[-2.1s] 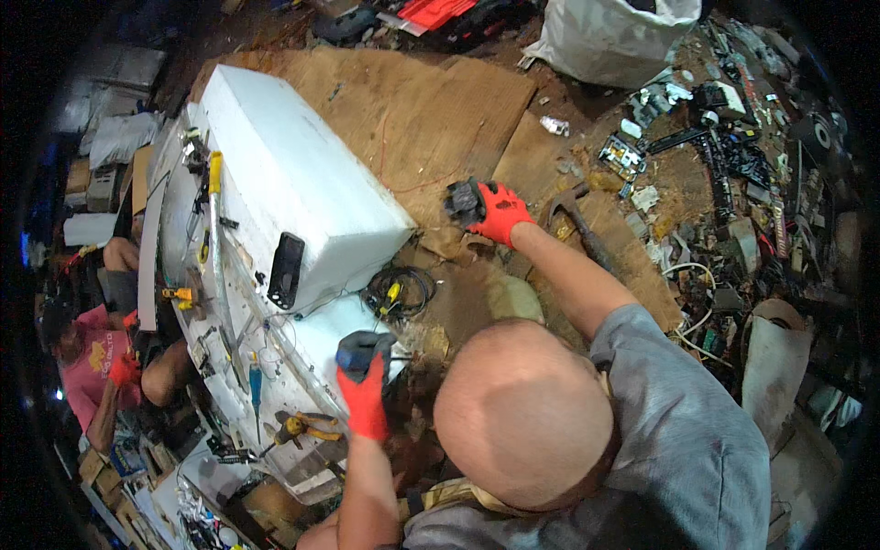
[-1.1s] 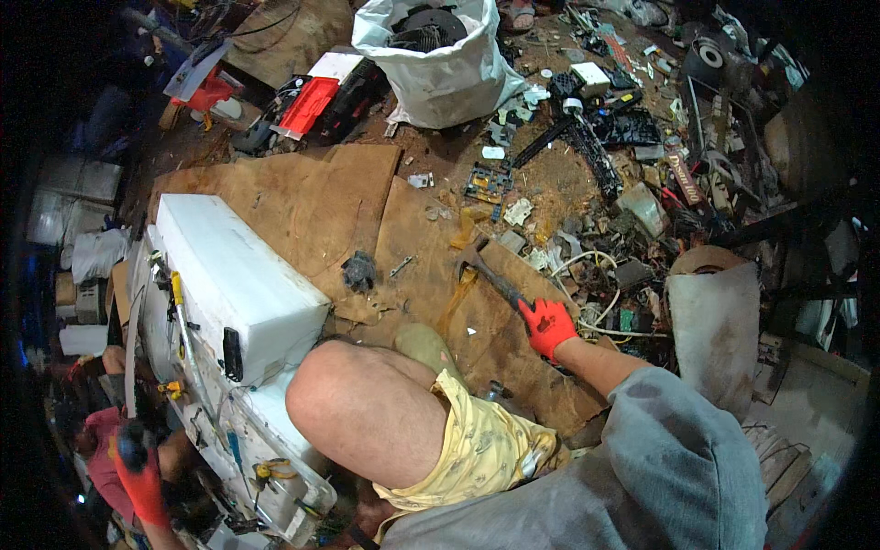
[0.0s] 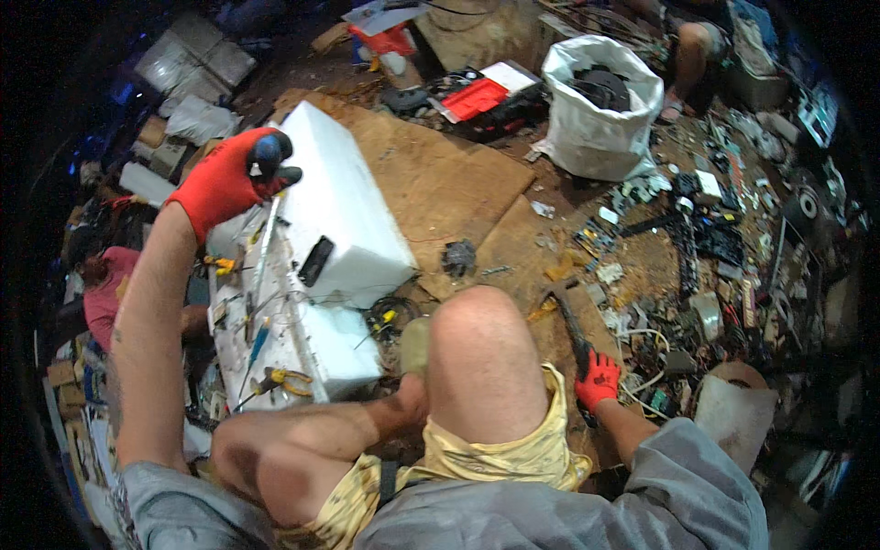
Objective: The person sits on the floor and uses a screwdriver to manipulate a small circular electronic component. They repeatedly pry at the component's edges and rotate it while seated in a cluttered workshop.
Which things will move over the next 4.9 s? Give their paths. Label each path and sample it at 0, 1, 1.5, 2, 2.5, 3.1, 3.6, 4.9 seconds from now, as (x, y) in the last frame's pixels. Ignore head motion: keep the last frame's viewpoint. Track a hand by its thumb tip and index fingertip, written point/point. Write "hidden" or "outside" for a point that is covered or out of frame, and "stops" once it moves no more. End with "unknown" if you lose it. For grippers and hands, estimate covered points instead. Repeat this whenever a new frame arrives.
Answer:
blue-handled screwdriver: (268, 151) (280, 255) (281, 268) (302, 250) (310, 263) (439, 270) (448, 272) (487, 269)
claw hammer: (572, 327) (591, 333) (591, 333) (591, 333) (591, 333) (571, 309) (573, 312) (539, 267)
small round black fan motor: (458, 257) (458, 257) (458, 257) (458, 257) (475, 278) (484, 281) stops
small silver metal piece: (496, 269) (496, 269) (496, 275) (533, 259) stops
left hand: (288, 179)/(284, 143) (297, 257)/(287, 234) (274, 272)/(265, 254) (297, 250)/(294, 243) (325, 266)/(322, 250) (448, 269)/(443, 260) (458, 272)/(452, 265) (494, 278)/(489, 265)
right hand: (576, 377)/(592, 349) (483, 212)/(482, 198) (502, 303)/(502, 277) (479, 263)/(490, 227) (474, 295)/(488, 265) (570, 316)/(577, 297) (575, 318)/(582, 299) (489, 300)/(503, 284)

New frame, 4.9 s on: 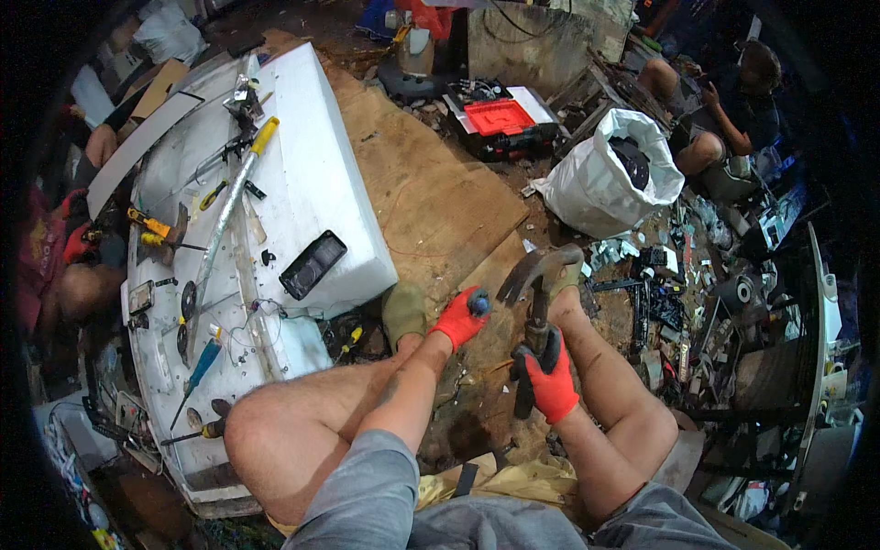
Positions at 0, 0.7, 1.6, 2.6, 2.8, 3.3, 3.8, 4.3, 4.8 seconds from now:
blue-handled screwdriver: (478, 302) (483, 312) (451, 270) (463, 285) (460, 284) (475, 298) (483, 297) (479, 297) (487, 295)
claw hammer: (538, 313) (512, 336) (538, 343) (533, 344) (531, 342) (519, 326) (627, 322) (656, 305) (676, 313)
left hand: (486, 313)/(480, 298) (502, 304)/(499, 296) (470, 277)/(464, 275) (481, 292)/(474, 284) (479, 293)/(473, 285) (490, 307)/(490, 295) (493, 301)/(495, 294) (492, 306)/(484, 294) (498, 307)/(497, 289)
right hand: (519, 352)/(530, 335) (520, 370)/(535, 350) (541, 370)/(539, 364) (538, 370)/(535, 364) (536, 372)/(533, 367) (522, 369)/(531, 357) (551, 380)/(565, 350) (595, 343)/(576, 326) (608, 327)/(581, 317)

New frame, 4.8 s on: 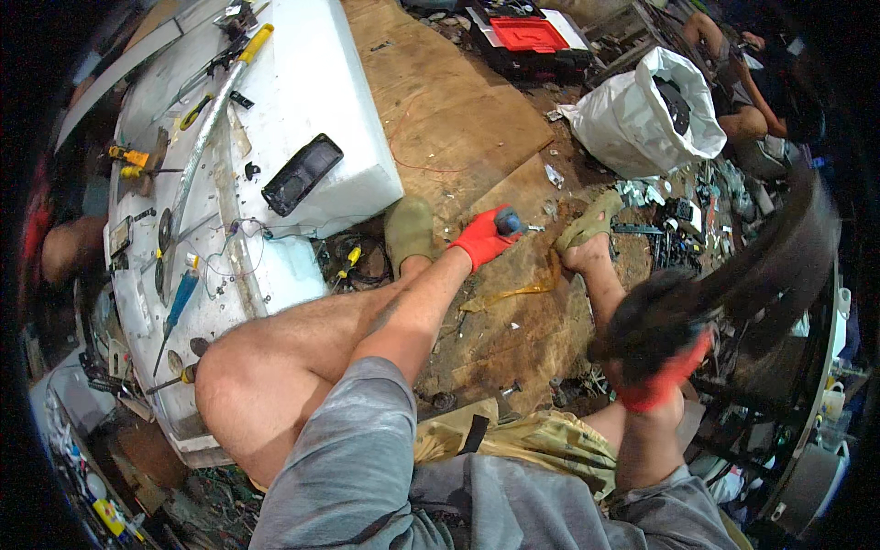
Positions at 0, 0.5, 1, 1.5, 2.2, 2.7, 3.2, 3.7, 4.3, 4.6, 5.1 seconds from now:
blue-handled screwdriver: (507, 221) (514, 220) (477, 192) (484, 206) (505, 222) (516, 228) (447, 168) (432, 162) (450, 63) (389, 162) (318, 279)
claw hammer: (722, 282) (756, 267) (600, 280) (609, 273) (659, 289) (688, 286) (567, 286) (535, 348) (535, 348) (535, 348) hidden
small round black fan motor: (496, 237) (496, 237) (496, 237) (496, 237) (496, 237) (496, 237) (496, 237) (493, 233) (505, 211) (582, 232) (495, 253)
left hand: (518, 235)/(519, 216) (525, 230)/(522, 215) (499, 198)/(494, 195) (506, 213)/(499, 208) (517, 235)/(513, 221) (523, 233)/(525, 225) (471, 167)/(466, 170) (452, 144)/(446, 143) (483, 101)/(476, 83) (443, 230)/(444, 121) (429, 287)/(360, 148)
right hand: (655, 281)/(622, 262) (714, 324)/(713, 292) (568, 310)/(564, 311) (563, 306)/(558, 306) (581, 311)/(591, 293) (602, 308)/(611, 289) (530, 313)/(541, 312) (477, 247)/(511, 222) (514, 190)/(494, 181) (611, 164)/(523, 123) (383, 277)/(391, 139)

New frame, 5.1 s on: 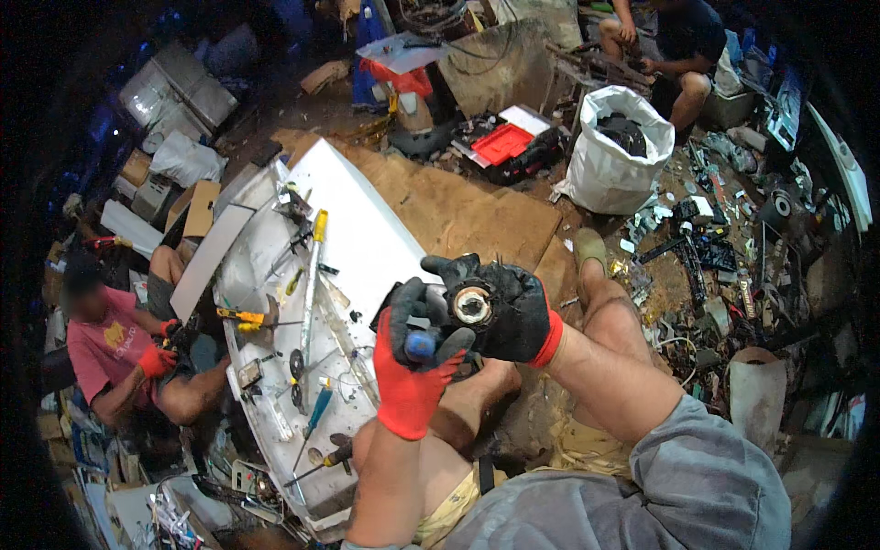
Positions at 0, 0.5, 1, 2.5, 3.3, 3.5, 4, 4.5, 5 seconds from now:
blue-handled screwdriver: (421, 345) (414, 363) (400, 372) (423, 344) (477, 307) (498, 294) (513, 293) (530, 293) (478, 341)
small round black fan motor: (472, 304) (487, 314) (475, 314) (465, 320) (444, 321) (436, 321) (436, 341) (339, 334) (332, 343)
left hand: (470, 335)/(422, 287) (463, 345)/(445, 327) (448, 350)/(429, 337) (446, 352)/(434, 321) (489, 321)/(449, 283) (490, 324)/(450, 275) (447, 307)/(486, 303) (300, 341)/(337, 294) (284, 346)/(307, 319)
right hand: (449, 337)/(432, 280) (501, 272)/(458, 291) (486, 285)/(463, 297) (497, 289)/(472, 288) (467, 338)/(459, 291) (489, 315)/(475, 281) (483, 348)/(468, 317) (542, 315)/(540, 265) (557, 357)/(548, 304)

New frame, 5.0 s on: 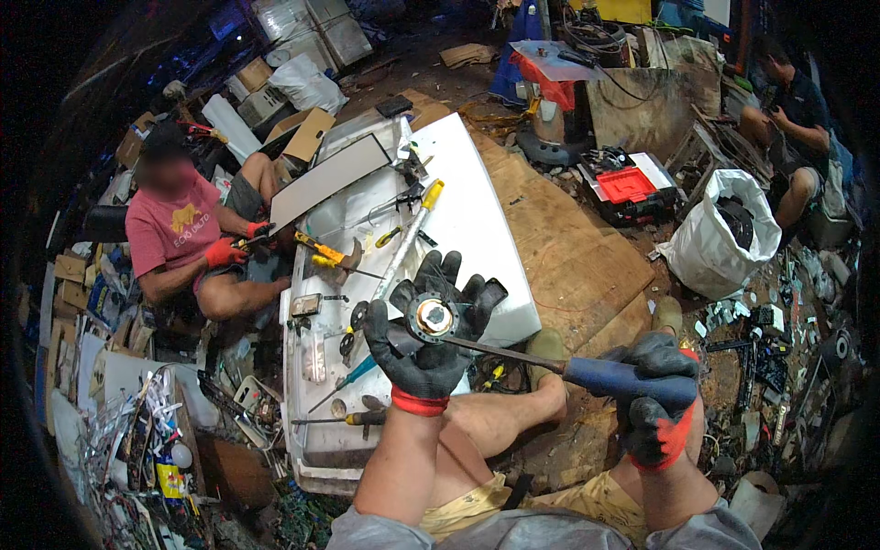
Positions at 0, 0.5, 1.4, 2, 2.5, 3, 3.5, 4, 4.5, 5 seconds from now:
blue-handled screwdriver: (577, 370) (540, 376) (532, 369) (553, 382) (565, 387) (544, 381) (553, 397) (537, 405) (523, 401) (525, 410)
small round black fan motor: (435, 316) (416, 317) (422, 300) (455, 329) (467, 334) (452, 320) (458, 353) (447, 346) (435, 330) (415, 330)
left hand: (375, 298)/(414, 282) (354, 309)/(415, 255) (364, 281)/(423, 258) (419, 289)/(480, 291) (460, 334)/(472, 287) (412, 295)/(456, 265) (433, 342)/(472, 298) (412, 319)/(457, 303) (390, 306)/(435, 287) (367, 310)/(418, 277)
right hand: (645, 412)/(649, 360) (589, 420)/(598, 375) (556, 415)/(549, 362) (577, 417)/(572, 378) (588, 410)/(580, 376) (572, 413)/(562, 378) (591, 416)/(566, 387) (561, 428)/(541, 396) (549, 428)/(529, 393) (552, 431)/(528, 393)

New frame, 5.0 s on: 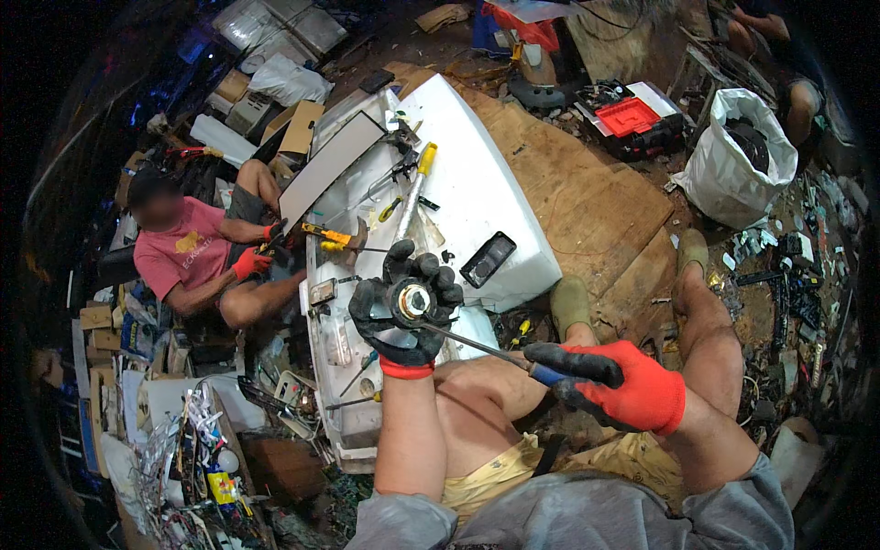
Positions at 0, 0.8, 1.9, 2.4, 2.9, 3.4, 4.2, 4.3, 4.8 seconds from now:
blue-handled screwdriver: (533, 370) (529, 378) (525, 342) (532, 355) (529, 351) (522, 349) (521, 366) (521, 361) (519, 358)
small round black fan motor: (413, 300) (434, 301) (398, 288) (423, 300) (421, 296) (419, 287) stops
left hand: (361, 289)/(406, 246) (382, 285)/(432, 253) (351, 274)/(410, 229) (364, 271)/(443, 232) (365, 274)/(417, 233) (358, 277)/(412, 238) (357, 293)/(397, 246) (358, 296)/(392, 250) (366, 300)/(389, 252)
right hand: (565, 392)/(537, 351) (556, 402)/(535, 366) (553, 386)/(540, 342) (568, 397)/(549, 358) (567, 393)/(547, 352) (555, 393)/(539, 349) (547, 398)/(532, 357) stops

